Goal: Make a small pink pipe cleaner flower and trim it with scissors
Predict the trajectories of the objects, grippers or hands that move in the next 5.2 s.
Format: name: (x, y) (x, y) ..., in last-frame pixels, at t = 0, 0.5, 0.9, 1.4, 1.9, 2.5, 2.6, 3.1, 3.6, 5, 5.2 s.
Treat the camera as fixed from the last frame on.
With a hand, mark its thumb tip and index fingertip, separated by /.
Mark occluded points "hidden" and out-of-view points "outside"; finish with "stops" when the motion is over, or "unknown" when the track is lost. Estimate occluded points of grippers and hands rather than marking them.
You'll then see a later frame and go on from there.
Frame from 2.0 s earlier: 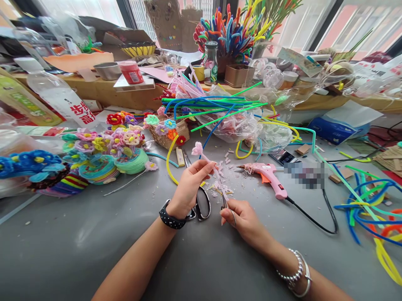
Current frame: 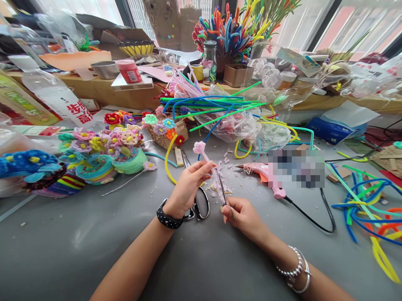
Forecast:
right hand: (223, 206)/(228, 222) (224, 216)/(223, 226) (217, 213)/(226, 225) (220, 210)/(228, 222) (221, 214)/(224, 225) (220, 210)/(224, 222) (221, 212)/(222, 223) (220, 208)/(221, 222) (220, 209)/(224, 222) (222, 212)/(221, 225) (221, 207)/(223, 222)

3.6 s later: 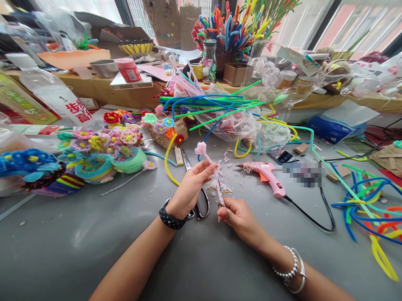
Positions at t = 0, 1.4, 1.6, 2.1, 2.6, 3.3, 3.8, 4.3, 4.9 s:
small silver scissors: (221, 199) (222, 199) (223, 198) (223, 200) (224, 197) (225, 199) (227, 198) (226, 192) (232, 182)
right hand: (219, 208)/(223, 222) (222, 211)/(221, 224) (221, 206)/(223, 222) (223, 211)/(223, 227) (220, 205)/(223, 220) (226, 207)/(227, 223) (219, 201)/(227, 216) (230, 195)/(226, 217) (250, 176)/(230, 206)

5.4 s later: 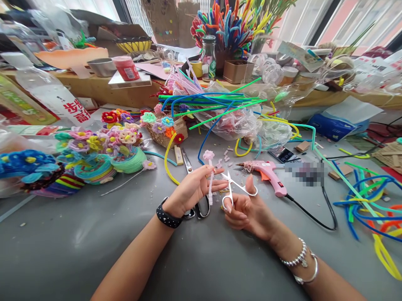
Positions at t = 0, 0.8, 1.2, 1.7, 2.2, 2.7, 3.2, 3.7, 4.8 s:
pink pipe cleaner flower: (210, 171) (209, 170) (210, 170) (207, 167) (209, 166) (210, 163) (215, 162) (207, 155) (210, 157)
small silver scissors: (231, 183) (239, 185) (233, 187) (236, 186) (240, 180) (244, 185) (248, 184) (231, 202) (225, 207)
left hand: (215, 169)/(214, 174) (215, 171)/(214, 173) (215, 171)/(214, 173) (213, 168)/(213, 171) (215, 167)/(215, 171) (218, 167)/(213, 173) (222, 172)/(220, 173) (213, 164)/(212, 166) (214, 165)/(214, 168)
right hand: (249, 177)/(230, 212) (249, 179)/(237, 213) (238, 181)/(232, 216) (241, 179)/(233, 210) (242, 178)/(233, 204) (226, 197)/(230, 202) (230, 192)/(231, 202) (239, 227)/(220, 224) (227, 234)/(219, 231)

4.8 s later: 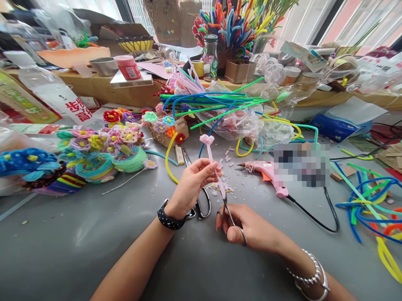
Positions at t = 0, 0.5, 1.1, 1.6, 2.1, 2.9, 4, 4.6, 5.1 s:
left hand: (216, 165)/(216, 168) (217, 166)/(216, 167) (211, 161)/(209, 163) (217, 165)/(215, 167) (214, 164)/(213, 166) (220, 168)/(219, 170) (212, 162)/(213, 168) (215, 163)/(216, 170) (215, 164)/(216, 170)
right hand: (228, 234)/(220, 232) (224, 233)/(228, 235) (219, 219)/(234, 231) (229, 223)/(225, 231) (222, 216)/(235, 227) (229, 223)/(235, 228) (221, 217)/(238, 228) (226, 221)/(230, 232) (222, 217)/(231, 232)

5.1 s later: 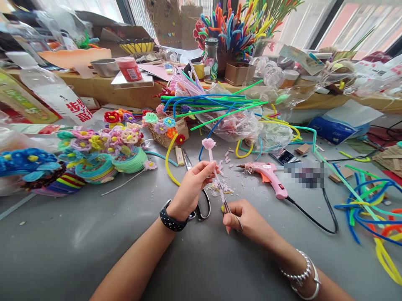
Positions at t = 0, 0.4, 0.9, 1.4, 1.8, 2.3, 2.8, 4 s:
pink pipe cleaner flower: (212, 159) (213, 159) (211, 158) (212, 158) (212, 158) (212, 159) (220, 163) (219, 164)
left hand: (215, 165)/(216, 171) (216, 166)/(218, 173) (216, 165)/(216, 172) (217, 166)/(217, 173) (217, 165)/(217, 173) (216, 165)/(217, 173) (222, 170)/(223, 179) (224, 170)/(223, 177)
right hand: (223, 218)/(231, 233) (226, 220)/(228, 236) (223, 218)/(231, 232) (223, 218)/(231, 231) (221, 215)/(234, 230) (232, 220)/(232, 229) (229, 222)/(234, 230) (225, 215)/(231, 231)

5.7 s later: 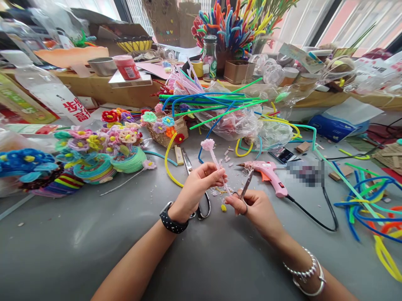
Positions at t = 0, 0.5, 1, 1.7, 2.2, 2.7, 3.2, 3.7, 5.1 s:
pink pipe cleaner flower: (215, 161) (207, 157) (209, 156) (204, 156) (206, 156) (204, 155) (207, 157) stops
small silver scissors: (246, 186) (228, 202) (226, 206) (229, 204) (228, 205) (230, 201) stops
left hand: (224, 171)/(222, 173) (217, 165)/(213, 168) (218, 166)/(215, 169) (215, 165)/(212, 165) (219, 168)/(214, 166) (216, 166)/(211, 165) (219, 169)/(215, 167) stops
right hand: (227, 198)/(236, 213) (230, 224)/(228, 231) (232, 231)/(230, 237) (219, 221)/(240, 226) (227, 223)/(237, 230) (221, 216)/(242, 225) (234, 218)/(230, 231) (221, 218)/(236, 227) (224, 215)/(236, 225)

